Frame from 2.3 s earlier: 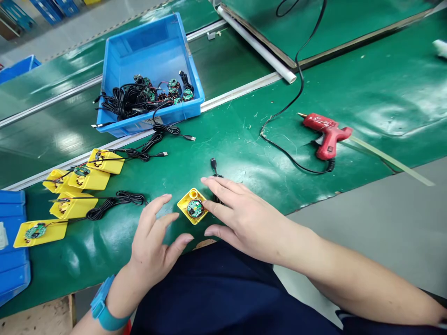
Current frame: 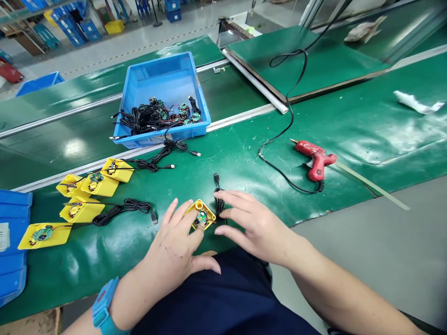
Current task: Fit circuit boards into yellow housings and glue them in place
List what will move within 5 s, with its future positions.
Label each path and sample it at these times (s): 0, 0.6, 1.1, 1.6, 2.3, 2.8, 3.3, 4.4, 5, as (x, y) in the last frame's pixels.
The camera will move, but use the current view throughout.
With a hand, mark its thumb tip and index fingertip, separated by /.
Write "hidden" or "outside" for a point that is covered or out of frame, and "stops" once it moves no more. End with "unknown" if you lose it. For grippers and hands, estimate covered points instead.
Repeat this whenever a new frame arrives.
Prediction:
yellow housing with circuit board and cable: (201, 216) (199, 217) (199, 222) (92, 264) (74, 264) stops
yellow housing with circuit board and cable: (82, 210) (82, 210) (82, 210) (82, 210) (85, 215) (120, 215) (183, 192) (179, 189) (190, 203)
left hand: (222, 273)/(209, 225) (140, 249)/(107, 226) (208, 240)/(186, 204) (92, 269)/(71, 258) (83, 225)/(72, 206) (116, 225)/(111, 200) (189, 197)/(174, 183) (183, 197)/(180, 200) (205, 219)/(186, 195)
right hand: (219, 228)/(219, 221) (254, 205)/(236, 191) (224, 212)/(215, 210) (131, 269)/(136, 260) (132, 210)/(130, 212) (179, 191)/(176, 197) (193, 192)/(192, 187) (183, 181)/(172, 181) (194, 199)/(193, 199)

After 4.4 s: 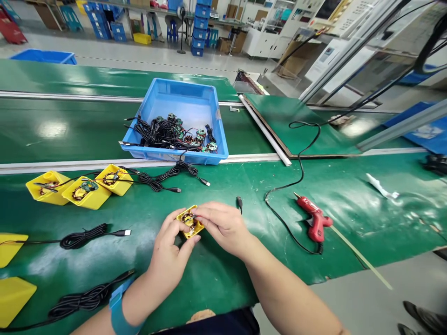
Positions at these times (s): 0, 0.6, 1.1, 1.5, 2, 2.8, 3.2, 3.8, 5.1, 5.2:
yellow housing with circuit board and cable: (190, 222) (201, 244) (206, 248) (206, 246) (206, 248) (204, 250) (204, 252) (205, 249) (204, 256) (204, 255)
left hand: (192, 234)/(189, 237) (214, 268)/(198, 232) (202, 246)/(204, 252) (204, 244)/(202, 245) (200, 242)/(200, 243) (198, 243)/(198, 241) (202, 262)/(198, 252) (200, 268)/(213, 256) (207, 278)/(204, 248) (207, 275)/(203, 248)
right hand: (201, 217)/(189, 214) (214, 246)/(210, 244) (215, 251)/(211, 241) (217, 258)/(214, 244) (213, 257)/(209, 241) (207, 262)/(207, 245) (209, 259)/(209, 246) (208, 252)/(210, 245) (210, 262)/(202, 255) (210, 264)/(203, 256)

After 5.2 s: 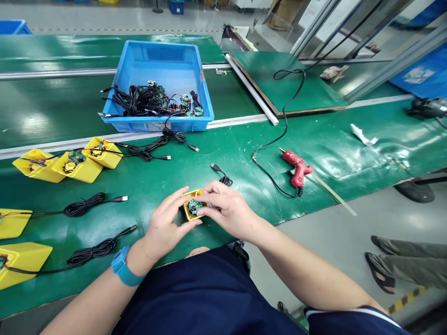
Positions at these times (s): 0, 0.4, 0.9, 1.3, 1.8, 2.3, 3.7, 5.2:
left hand: (199, 219)/(192, 197) (196, 217)/(193, 199) (194, 217)/(186, 200) (194, 220)/(194, 205) (194, 219)/(191, 196) (193, 218)/(193, 196) (196, 218)/(187, 203) (197, 218)/(193, 207)
right hand: (199, 208)/(192, 202) (200, 210)/(191, 202) (198, 205)/(188, 198) (200, 202)/(191, 196) (196, 208)/(187, 202) (198, 208)/(192, 205) (198, 207)/(194, 207) (207, 203)/(199, 193)

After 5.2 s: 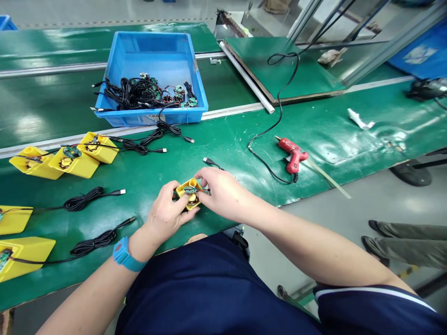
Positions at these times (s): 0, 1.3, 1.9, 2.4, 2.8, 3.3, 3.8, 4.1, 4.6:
left hand: (193, 206)/(190, 196) (193, 209)/(189, 189) (193, 208)/(188, 186) (190, 207)/(190, 190) (190, 207)/(187, 188) (185, 199)/(194, 191) (185, 200)/(190, 196) (185, 199)/(191, 196) (186, 197)/(186, 197)
right hand: (202, 191)/(194, 182) (198, 196)/(189, 195) (194, 197)/(193, 205) (196, 196)/(192, 199) (197, 197)/(192, 193) (192, 192)/(192, 199) (191, 194)/(193, 201) (193, 197)/(188, 200) (290, 158)/(298, 164)

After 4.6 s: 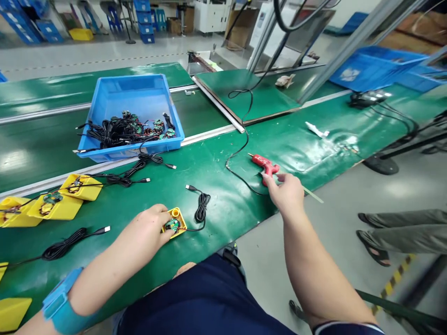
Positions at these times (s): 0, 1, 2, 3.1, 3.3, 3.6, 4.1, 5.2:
red hot glue gun: (265, 167) (277, 165) (220, 240) (203, 238) (203, 236) (203, 232) stops
right hand: (264, 175)/(273, 178) (277, 170)/(281, 178) (223, 255)/(215, 252) (207, 254)/(201, 255) (204, 252)/(198, 251) (202, 249)/(199, 253) stops

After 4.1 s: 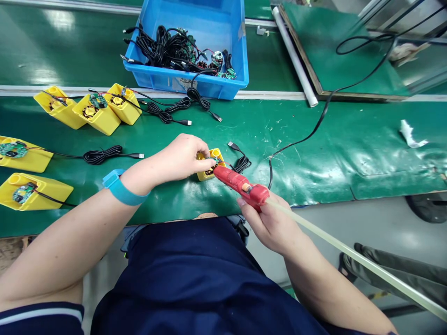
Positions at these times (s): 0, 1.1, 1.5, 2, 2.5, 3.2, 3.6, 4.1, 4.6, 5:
red hot glue gun: (242, 186) (242, 186) (239, 185) (238, 188) (242, 188) (243, 187) (245, 186) (249, 185) (270, 175) (309, 142)
right hand: (242, 200)/(241, 202) (242, 201)/(241, 203) (240, 200)/(241, 204) (243, 203)/(241, 205) (244, 201)/(243, 203) (242, 202)/(244, 207) (245, 201)/(244, 203) (250, 202)/(243, 194) (268, 192)/(266, 197) (308, 148)/(289, 158)

